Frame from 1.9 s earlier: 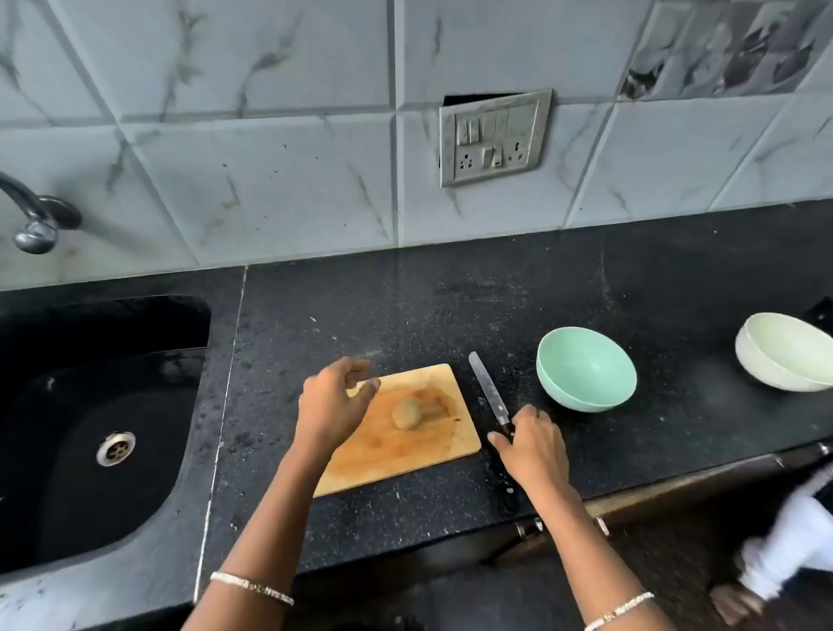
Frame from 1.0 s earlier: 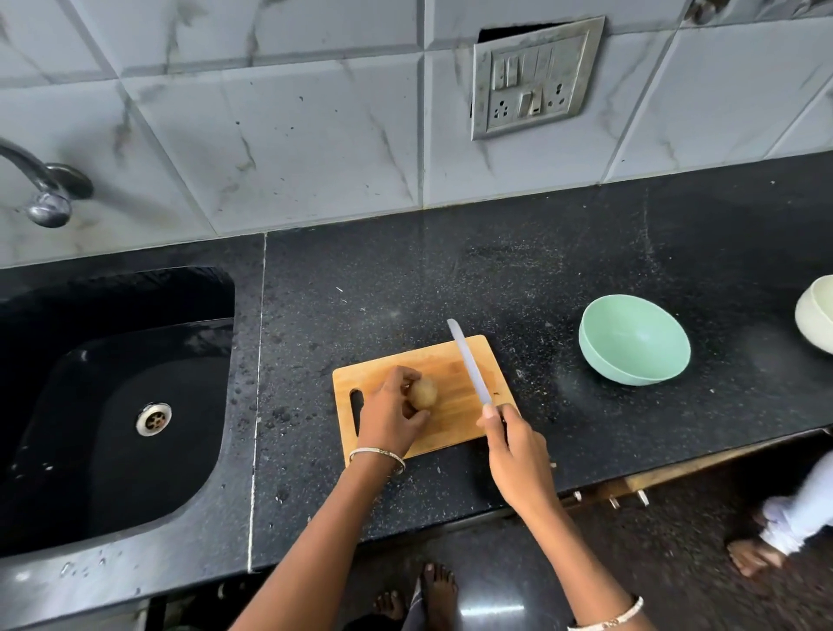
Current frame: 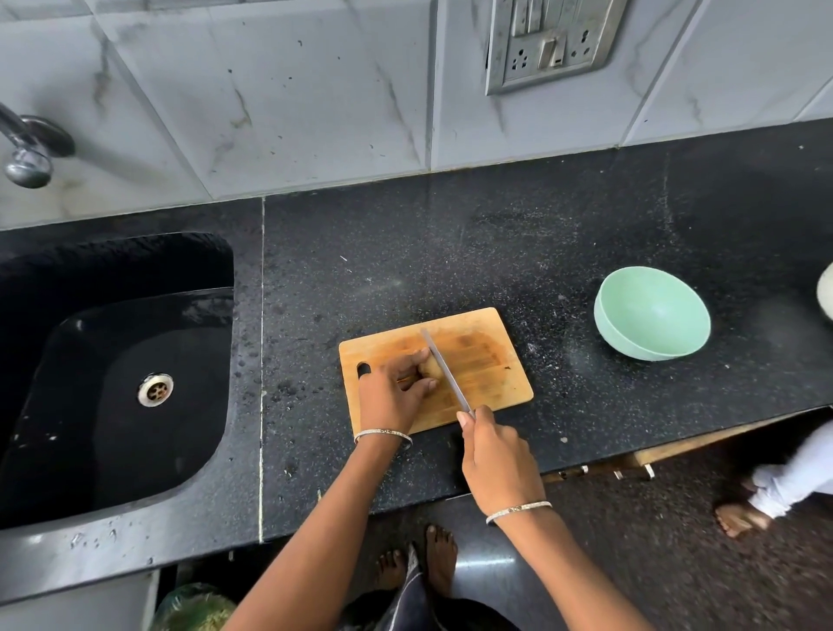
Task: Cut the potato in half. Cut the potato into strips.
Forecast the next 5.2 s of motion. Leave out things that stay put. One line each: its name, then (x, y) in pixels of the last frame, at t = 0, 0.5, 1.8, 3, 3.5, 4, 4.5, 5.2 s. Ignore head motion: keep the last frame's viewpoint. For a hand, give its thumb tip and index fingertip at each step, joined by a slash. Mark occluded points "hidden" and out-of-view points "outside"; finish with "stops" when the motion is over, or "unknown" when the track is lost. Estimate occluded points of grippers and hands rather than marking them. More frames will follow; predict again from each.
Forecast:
kitchen knife: (454, 386) (443, 369) (466, 348) (491, 310) (457, 342) (448, 373) (444, 374) (468, 408)
left hand: (434, 384)/(425, 353) (428, 382)/(423, 354) (427, 386)/(422, 358) (435, 371)/(415, 343) (436, 382)/(424, 341) (431, 380)/(430, 355) (429, 380)/(431, 360) (432, 377)/(445, 362)
right hand: (461, 414)/(471, 428) (448, 391)/(459, 403) (456, 379)/(470, 397) (460, 348)/(481, 343) (470, 363)/(475, 386) (461, 391)/(469, 413) (449, 393)/(459, 407) (487, 428)/(493, 448)

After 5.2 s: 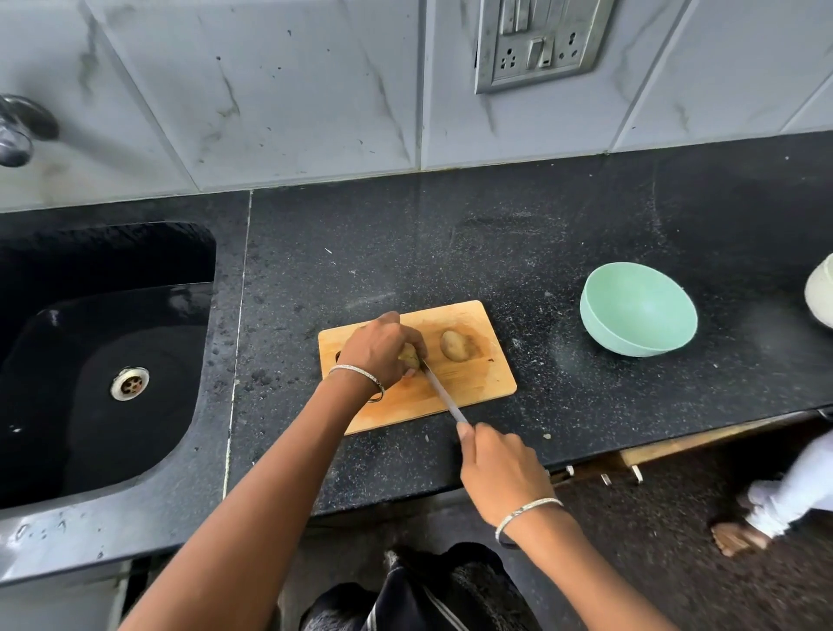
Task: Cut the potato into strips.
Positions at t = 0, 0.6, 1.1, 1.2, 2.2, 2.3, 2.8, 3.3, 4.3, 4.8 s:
kitchen knife: (446, 398) (436, 374) (425, 371) (420, 368) (441, 401) (452, 396) (422, 375) (417, 378) (412, 374) (419, 387)
left hand: (412, 369)/(425, 353) (414, 373)/(403, 347) (405, 367)/(407, 355) (404, 366)/(407, 355) (408, 363)/(420, 345) (407, 367)/(418, 343) (404, 373)/(401, 354) stops
right hand: (465, 418)/(472, 442) (448, 389)/(454, 416) (435, 391)/(445, 413) (425, 385)/(435, 408) (461, 423)/(469, 450) (473, 415)/(479, 447) (432, 393)/(441, 414) (419, 395)/(431, 411) (415, 393)/(429, 408) (422, 407)/(436, 419)

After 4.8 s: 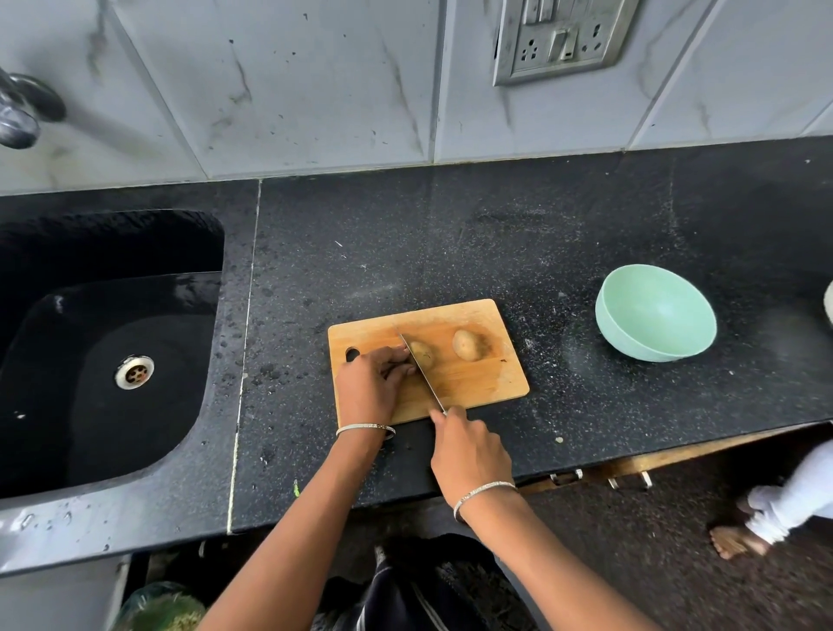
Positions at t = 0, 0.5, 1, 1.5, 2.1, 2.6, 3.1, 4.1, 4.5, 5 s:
kitchen knife: (431, 386) (429, 384) (429, 385) (423, 379) (456, 354) (455, 368) (449, 369) (441, 369) (447, 373) (446, 376)
left hand: (411, 368)/(408, 354) (413, 371)/(407, 357) (405, 369)/(407, 355) (406, 368)/(406, 356) (399, 359)/(428, 334) (427, 362)/(433, 336) (431, 366)/(425, 337) (427, 362)/(423, 344) (427, 365)/(422, 340) (426, 365)/(441, 338)
right hand: (434, 407)/(447, 419) (439, 404)/(450, 419) (434, 405)/(448, 414) (428, 400)/(443, 408) (468, 375)/(468, 406) (467, 388)/(469, 419) (462, 388)/(465, 411) (452, 387)/(457, 408) (459, 390)/(464, 414) (457, 390)/(461, 413)

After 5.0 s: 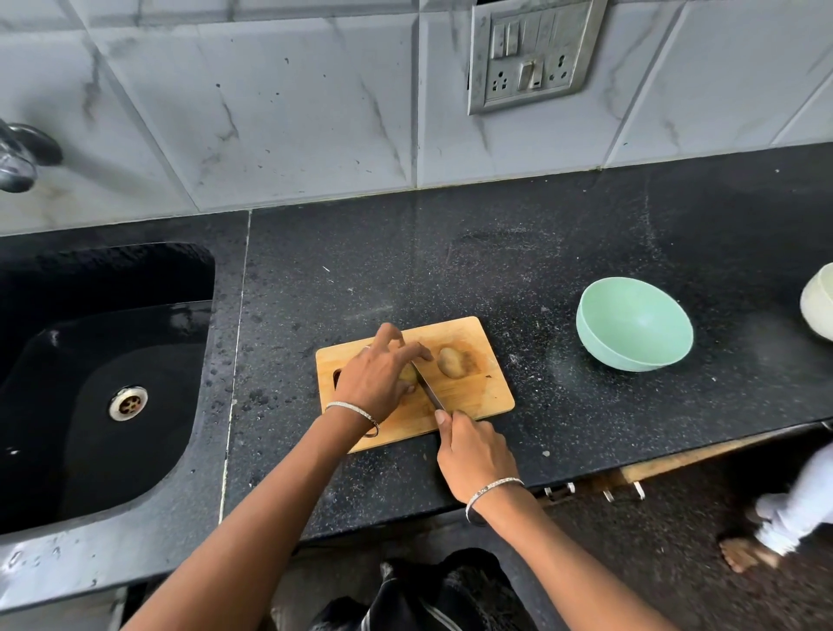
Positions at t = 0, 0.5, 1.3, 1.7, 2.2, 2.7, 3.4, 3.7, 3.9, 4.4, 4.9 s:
kitchen knife: (431, 394) (439, 403) (460, 407) (487, 414) (464, 385) (442, 391) (419, 382) (420, 387) (420, 386) (424, 394) (446, 421)
left hand: (412, 384)/(425, 357) (412, 380)/(427, 372) (415, 388)/(427, 366) (413, 385)/(424, 373) (420, 386)/(422, 360) (418, 388)/(405, 357) (406, 386)/(404, 372) (407, 387)/(404, 372) (407, 390)/(404, 371) (407, 380)/(421, 368) (407, 380)/(422, 371)
right hand: (441, 408)/(447, 431) (451, 423)/(458, 445) (489, 432)/(507, 461) (518, 447)/(540, 468) (484, 411)/(489, 440) (458, 409)/(458, 445) (430, 399)/(436, 422) (429, 405)/(435, 421) (432, 402)/(437, 427) (432, 404)/(440, 426) (468, 442)/(473, 468)

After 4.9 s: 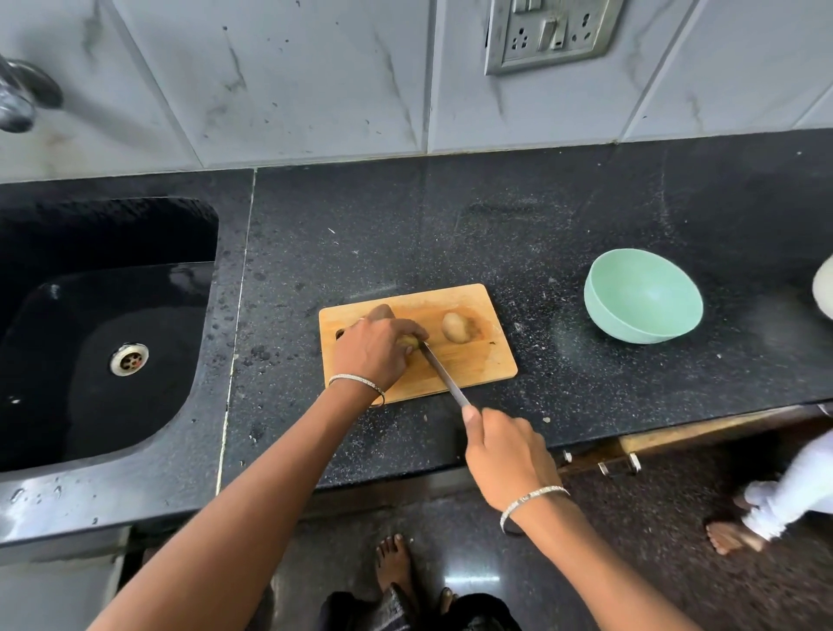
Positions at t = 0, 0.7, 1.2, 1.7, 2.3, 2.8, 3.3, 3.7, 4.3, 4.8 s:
kitchen knife: (449, 381) (428, 354) (417, 346) (422, 357) (420, 353) stops
left hand: (410, 341)/(426, 333) (409, 351)/(406, 332) (403, 350)/(403, 334) (405, 350)/(404, 335) (405, 350)/(401, 337) (402, 351)/(401, 337) (403, 352)/(397, 340) stops
right hand: (471, 401)/(473, 429) (443, 372)/(449, 400) (426, 361)/(433, 386) (433, 373)/(439, 396) (433, 373)/(440, 394) (419, 372)/(432, 388) (429, 378)/(435, 397) (425, 377)/(436, 393) (419, 376)/(432, 392) (429, 368)/(439, 395)

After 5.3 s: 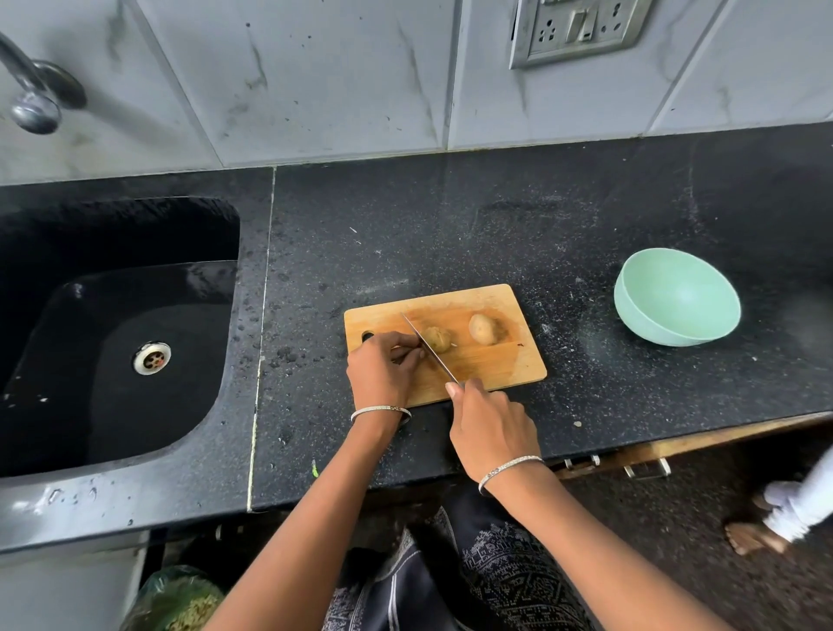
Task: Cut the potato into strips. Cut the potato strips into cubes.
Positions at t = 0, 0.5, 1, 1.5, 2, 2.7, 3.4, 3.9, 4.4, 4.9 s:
kitchen knife: (439, 359) (439, 361) (436, 361) (444, 367) (451, 358) (449, 366) (446, 364) (477, 339) (461, 350) (476, 337)
left hand: (423, 354)/(424, 343) (422, 353)/(422, 342) (417, 352)/(421, 343) (420, 346)/(423, 341) (420, 352)/(422, 340) (425, 347)/(424, 338) (423, 345)/(424, 341) (425, 332)/(427, 318) (443, 345)/(441, 332) (424, 338)/(437, 307)
right hand: (452, 380)/(467, 394) (448, 379)/(462, 391) (445, 376)/(456, 398) (461, 385)/(465, 406) (466, 378)/(467, 402) (462, 383)/(468, 403) (456, 385)/(466, 406) (493, 362)/(496, 397) (478, 375)/(484, 408) (490, 365)/(485, 396)

